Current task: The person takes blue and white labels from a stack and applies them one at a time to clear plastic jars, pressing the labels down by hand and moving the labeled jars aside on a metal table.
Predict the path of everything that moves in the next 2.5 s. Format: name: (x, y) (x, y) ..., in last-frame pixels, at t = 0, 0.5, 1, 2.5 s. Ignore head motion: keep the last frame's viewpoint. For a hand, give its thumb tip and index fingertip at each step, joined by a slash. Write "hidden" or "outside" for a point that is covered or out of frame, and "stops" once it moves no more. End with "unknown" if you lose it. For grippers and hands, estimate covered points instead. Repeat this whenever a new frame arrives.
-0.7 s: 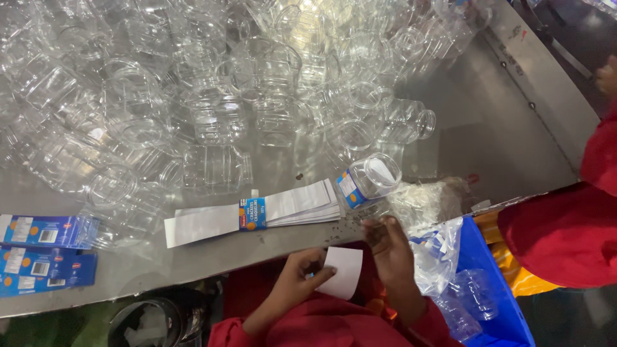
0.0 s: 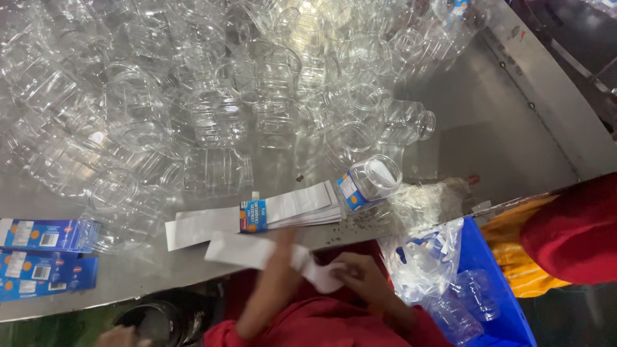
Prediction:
blue and white label strip: (275, 257) (294, 290) (293, 288) (342, 281)
clear plastic jar: (218, 173) (218, 173) (218, 173) (254, 193)
left hand: (301, 253)/(293, 229) (338, 268)/(334, 264) (337, 270)/(338, 264) (272, 208)/(250, 200)
right hand: (341, 265)/(339, 260) (348, 252)/(344, 251) (343, 259)/(339, 257) (358, 277)/(353, 274)

